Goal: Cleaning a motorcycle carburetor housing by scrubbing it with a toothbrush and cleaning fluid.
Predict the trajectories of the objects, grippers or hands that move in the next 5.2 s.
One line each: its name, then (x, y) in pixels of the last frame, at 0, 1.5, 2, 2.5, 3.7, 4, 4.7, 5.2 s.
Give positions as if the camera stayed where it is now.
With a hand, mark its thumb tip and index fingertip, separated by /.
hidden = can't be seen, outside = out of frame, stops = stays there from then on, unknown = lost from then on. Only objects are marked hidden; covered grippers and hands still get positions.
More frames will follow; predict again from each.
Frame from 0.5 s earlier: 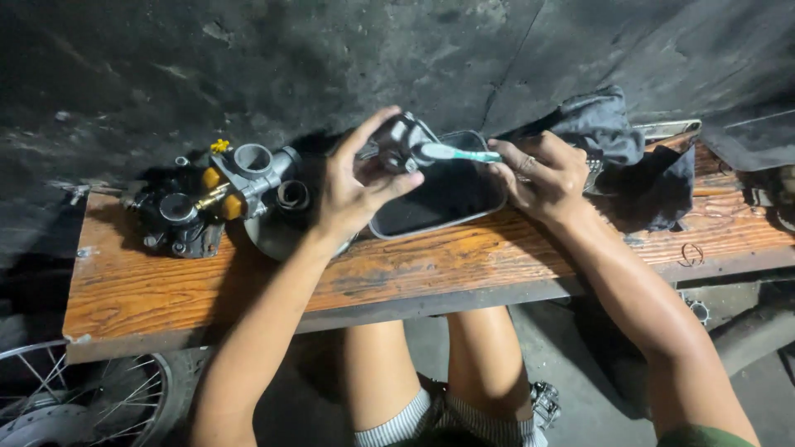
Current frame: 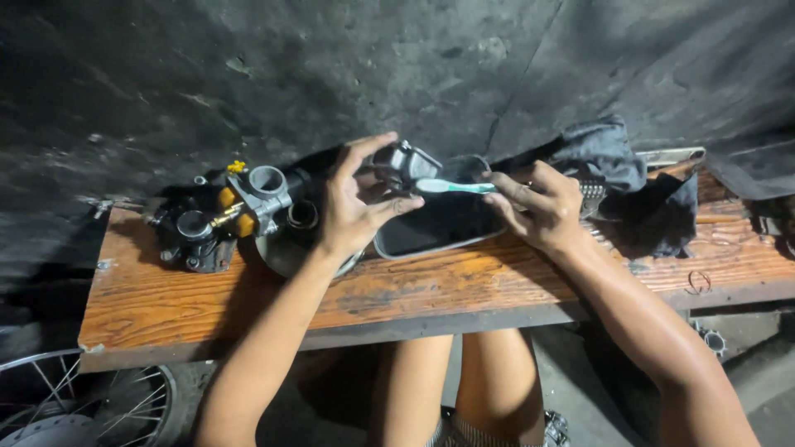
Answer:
gray metal carburetor float bowl: (406, 166) (417, 176) (421, 174) (411, 172) stops
teal and white toothbrush: (457, 187) (466, 178) (451, 198) (467, 170) (449, 194) (457, 183) (460, 177) (452, 188)
left hand: (424, 201)/(392, 134) (432, 203)/(394, 148) (432, 206)/(398, 151) (430, 201)/(388, 150) (428, 202)/(396, 151) (425, 196)/(389, 149) (428, 200)/(392, 152) (427, 202)/(389, 159)
right hand: (492, 196)/(490, 181) (500, 199)/(491, 181) (485, 209)/(480, 196) (502, 194)/(494, 179) (486, 208)/(476, 194) (492, 201)/(483, 186) (490, 197)/(481, 182) (487, 202)/(477, 190)

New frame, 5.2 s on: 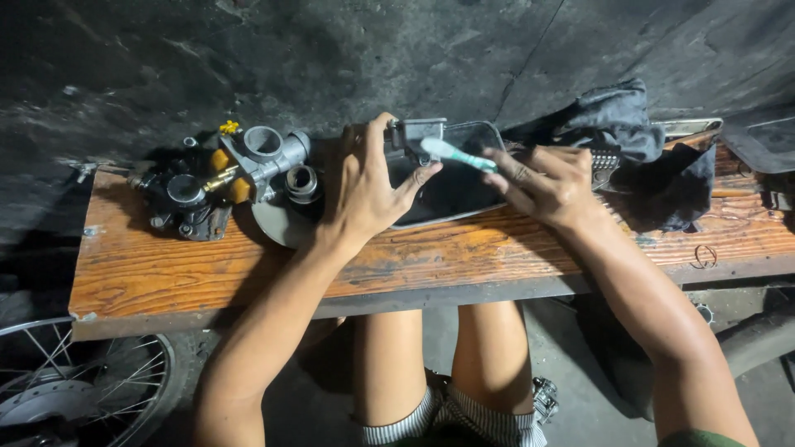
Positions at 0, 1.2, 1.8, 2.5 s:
teal and white toothbrush: (461, 155) (472, 152) (471, 163) (458, 175)
left hand: (435, 170)/(394, 123) (438, 172)/(413, 139) (433, 169)/(414, 129) (438, 175)/(410, 132)

